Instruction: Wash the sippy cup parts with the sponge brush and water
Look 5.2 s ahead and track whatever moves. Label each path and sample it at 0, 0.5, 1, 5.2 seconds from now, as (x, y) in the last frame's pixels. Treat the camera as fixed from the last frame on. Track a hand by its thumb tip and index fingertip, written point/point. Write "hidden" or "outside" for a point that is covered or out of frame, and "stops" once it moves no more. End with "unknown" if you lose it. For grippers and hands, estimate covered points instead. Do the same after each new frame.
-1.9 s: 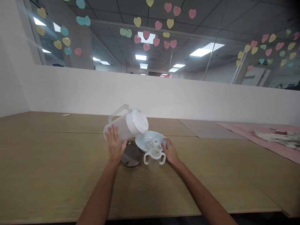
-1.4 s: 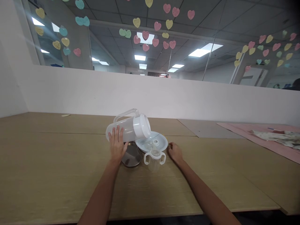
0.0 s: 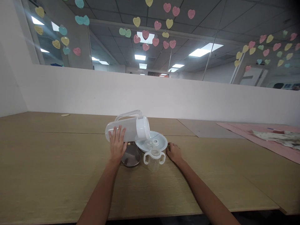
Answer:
translucent pitcher with white lid: (128, 128) (128, 128) (128, 125) (107, 132)

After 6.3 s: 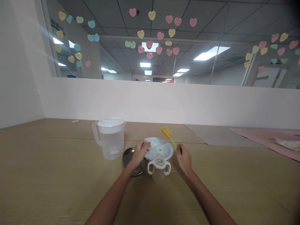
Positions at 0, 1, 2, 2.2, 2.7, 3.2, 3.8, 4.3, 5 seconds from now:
yellow sponge brush with green handle: (171, 138) (162, 148) (159, 148) (159, 148) (160, 149) (161, 150) (161, 149) (166, 144) (163, 148)
weighted straw with round disc: hidden (145, 146) (142, 141) (140, 140) (141, 144) (150, 148) (143, 140) (140, 142) hidden
left hand: (150, 143)/(149, 147) (150, 147)/(151, 146) (144, 142)/(145, 141) (142, 141)/(143, 141) (143, 143)/(144, 143) (149, 148)/(148, 142) (144, 143)/(147, 141) (141, 144)/(142, 143) (134, 152)/(132, 152)
right hand: (179, 148)/(176, 148) (173, 156)/(170, 153) (171, 156)/(166, 151) (172, 156)/(167, 152) (172, 156)/(167, 153) (172, 157)/(168, 153) (174, 157)/(169, 153) (178, 154)/(173, 149) (178, 153)/(172, 149)

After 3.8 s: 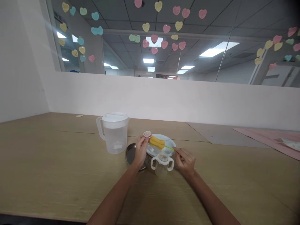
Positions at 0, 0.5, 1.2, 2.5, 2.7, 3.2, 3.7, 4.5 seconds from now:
yellow sponge brush with green handle: (164, 146) (169, 141) (166, 144) (161, 145) (160, 145) (163, 145) (164, 143) (166, 145)
weighted straw with round disc: (147, 136) (144, 137) hidden (133, 152) stops
left hand: (148, 138)/(151, 137) (144, 140)/(145, 139) (137, 148)/(135, 148) (153, 149)/(154, 149) (152, 149)/(154, 147) (150, 146)/(153, 138) (154, 148)/(153, 137) (155, 147)/(155, 137)
right hand: (177, 153)/(173, 149) (181, 151)/(177, 146) (181, 150)/(175, 145) (171, 149)/(166, 145) (173, 149)/(166, 146) (179, 149)/(174, 146) (176, 147)/(174, 144) (175, 146)/(176, 148)

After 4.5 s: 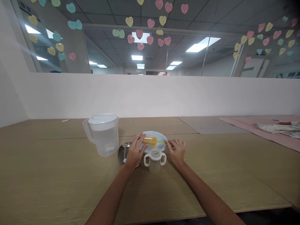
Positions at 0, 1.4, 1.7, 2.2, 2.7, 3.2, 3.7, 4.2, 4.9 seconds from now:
clear dome cap: (147, 140) (150, 139) (147, 137) (146, 141) (126, 141) (129, 146) stops
left hand: (146, 145)/(145, 135) (148, 145)/(148, 135) (146, 144)/(144, 134) (144, 147)/(144, 137) (130, 140)/(125, 133) (131, 147)/(128, 141) (139, 141)/(140, 139) (151, 147)/(152, 150) (142, 141)/(140, 138)
right hand: (166, 142)/(167, 144) (166, 143)/(168, 143) (167, 142)/(169, 143) (165, 143)/(167, 143) (167, 141)/(170, 141) (168, 140)/(171, 137) (168, 139)/(170, 138) (167, 140)/(170, 139) (165, 142)/(168, 142)

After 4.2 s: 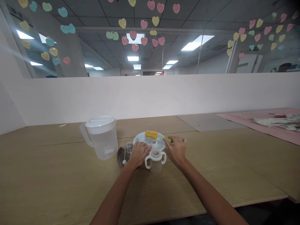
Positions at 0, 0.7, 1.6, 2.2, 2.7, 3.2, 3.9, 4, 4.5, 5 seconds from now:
yellow sponge brush with green handle: (157, 136) (156, 139) (159, 137) (155, 139) (159, 137) (160, 138) (159, 141) (158, 143) (156, 145) (158, 138)
clear silicone spout: hidden (137, 141) (137, 138) (138, 139) (126, 146) hidden hidden hidden hidden hidden
white screw collar ring: (154, 144) (154, 144) (154, 144) (154, 144) (154, 144) (154, 144) (154, 144) (153, 144) (149, 143) (145, 142)
left hand: (150, 148)/(151, 151) (140, 142)/(138, 139) (135, 141)/(135, 135) (137, 142)/(138, 138) (125, 147)/(129, 148) (133, 151)/(134, 151) (138, 147)/(140, 146) (141, 147)/(144, 147) (149, 150)/(149, 151) (145, 146)/(144, 146)
right hand: (165, 139)/(168, 139) (163, 142)/(167, 142) (167, 141)/(169, 141) (164, 142)/(167, 142) (166, 141)/(169, 141) (170, 139)/(170, 140) (168, 141)/(167, 142) (167, 141)/(167, 143) (167, 142)/(166, 145) (170, 140)/(170, 143)

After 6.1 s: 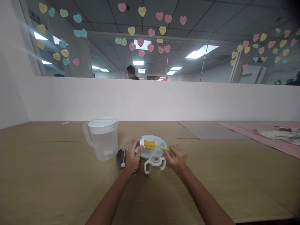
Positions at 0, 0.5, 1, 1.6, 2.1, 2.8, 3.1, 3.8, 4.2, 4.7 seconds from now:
yellow sponge brush with green handle: (156, 146) (156, 148) (155, 148) (159, 145) (160, 143) (161, 139) (164, 136) (155, 145) (153, 147) (152, 148)
clear sippy cup with white handles: (155, 167) (155, 167) (155, 167) (155, 167) (155, 167) (166, 171) (155, 163) (133, 147) (138, 149) (139, 148)
white screw collar ring: (142, 143) (145, 146) (141, 146) (134, 155) (132, 158) (131, 161) (131, 161) hidden hidden hidden
left hand: (142, 146)/(142, 140) (144, 149)/(146, 142) (140, 147)/(141, 141) (136, 156)/(134, 151) (134, 151)/(132, 148) (169, 175)/(165, 159) unknown
right hand: (165, 150)/(167, 151) (165, 151)/(168, 152) (164, 151)/(166, 152) (167, 149)/(170, 149) (168, 148)/(170, 149) (169, 146)/(171, 148) (171, 143)/(173, 148) (166, 150)/(166, 145) (163, 151)/(163, 147) (160, 153)/(160, 149)

